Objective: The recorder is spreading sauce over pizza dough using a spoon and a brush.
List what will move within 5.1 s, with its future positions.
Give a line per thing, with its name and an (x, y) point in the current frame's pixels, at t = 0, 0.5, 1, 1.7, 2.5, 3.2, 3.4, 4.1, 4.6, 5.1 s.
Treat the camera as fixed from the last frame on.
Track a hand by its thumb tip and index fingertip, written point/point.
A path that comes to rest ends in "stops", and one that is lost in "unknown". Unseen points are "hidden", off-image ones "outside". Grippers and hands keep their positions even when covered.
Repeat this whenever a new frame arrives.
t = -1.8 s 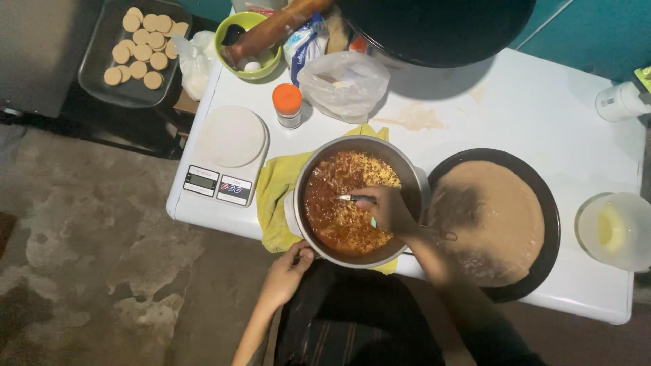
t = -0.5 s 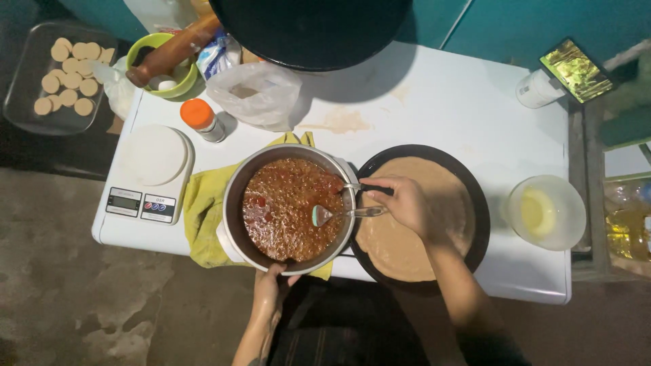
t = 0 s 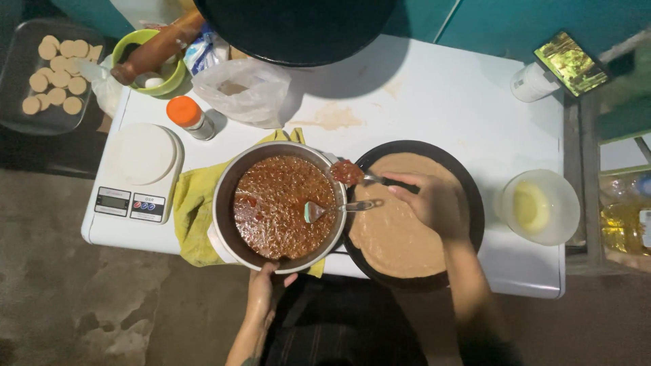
metal spoon with black handle: (374, 179) (419, 205) (433, 184) (277, 198) (306, 191) (451, 205) (461, 214) (339, 186) (288, 231) (294, 233)
right hand: (388, 192)/(384, 176) (428, 218)/(427, 205) (440, 200)/(443, 187) (291, 198)/(280, 190) (323, 189)/(316, 183) (468, 221)/(462, 210) (470, 225)/(469, 215) (358, 196)/(354, 184) (298, 229)/(287, 227) (310, 232)/(303, 226)

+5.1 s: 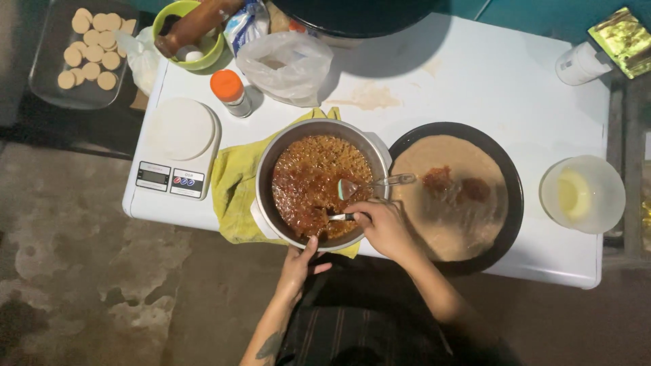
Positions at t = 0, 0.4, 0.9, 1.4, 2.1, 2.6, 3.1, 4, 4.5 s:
metal spoon with black handle: (340, 217) (395, 211) (453, 221) (392, 192) (338, 223) (361, 212) (442, 221) (467, 192) (348, 207)
right hand: (356, 216)/(349, 210) (408, 214)/(403, 207) (469, 228)/(466, 218) (418, 202)/(415, 194) (353, 219)/(344, 215) (378, 211)/(371, 205) (458, 223)/(452, 217) (476, 215)/(483, 198) (359, 219)/(356, 205)

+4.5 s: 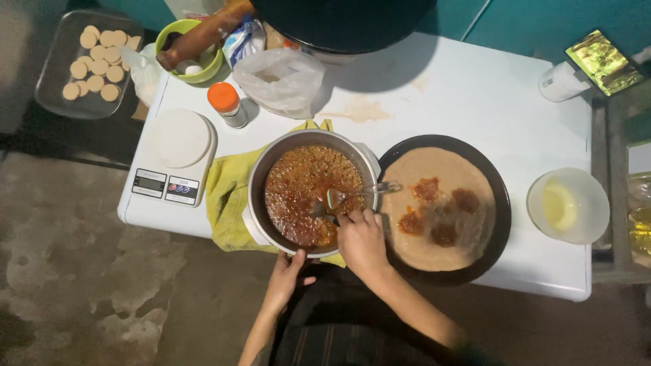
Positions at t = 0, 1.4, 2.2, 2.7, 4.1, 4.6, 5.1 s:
green silicone brush with clear handle: (363, 191) (372, 202) (468, 191) (448, 191) (431, 204) (473, 184) (431, 206)
left hand: (300, 250)/(297, 241) (301, 250)/(303, 248) (294, 251)/(297, 246) (310, 267)/(316, 260) (371, 248)/(371, 252) (363, 243)/(363, 247) (367, 246)/(367, 247)
right hand: (342, 230)/(339, 217) (374, 210)/(375, 199) (495, 186)/(488, 191) (449, 192)/(450, 191) (444, 203)/(441, 199) (486, 183)/(483, 182) (444, 220)/(445, 209)

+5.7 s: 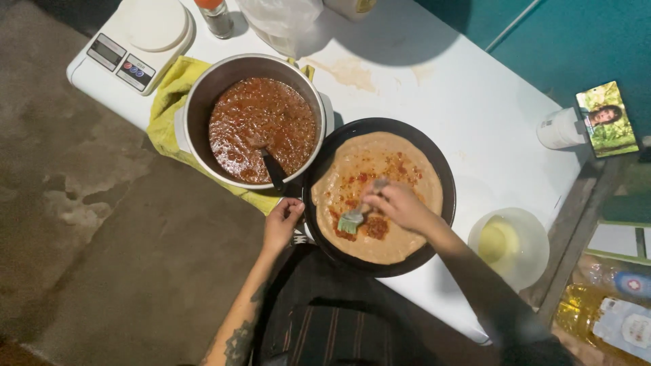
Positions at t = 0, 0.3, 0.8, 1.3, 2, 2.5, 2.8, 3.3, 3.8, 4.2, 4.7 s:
green silicone brush with clear handle: (362, 205) (360, 172) (376, 142) (396, 152) (428, 245) (434, 252) (434, 256) (448, 239) (454, 222) (429, 233) (420, 211)
right hand: (366, 198)/(364, 202) (364, 158)/(361, 162) (380, 134)/(375, 140) (409, 140)/(404, 147) (446, 246)/(440, 246) (461, 255)/(450, 257) (451, 252)/(445, 259) (463, 237)/(460, 241) (449, 228)/(451, 218) (424, 250)/(426, 237) (407, 220)/(415, 211)

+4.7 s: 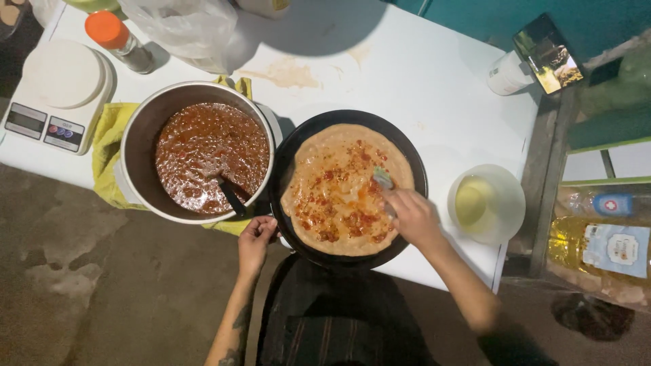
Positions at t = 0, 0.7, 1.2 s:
green silicone brush with clear handle: (390, 193) (349, 233) (410, 186)
right hand: (380, 205)/(385, 195) (349, 250)/(346, 237) (422, 176)/(416, 177)

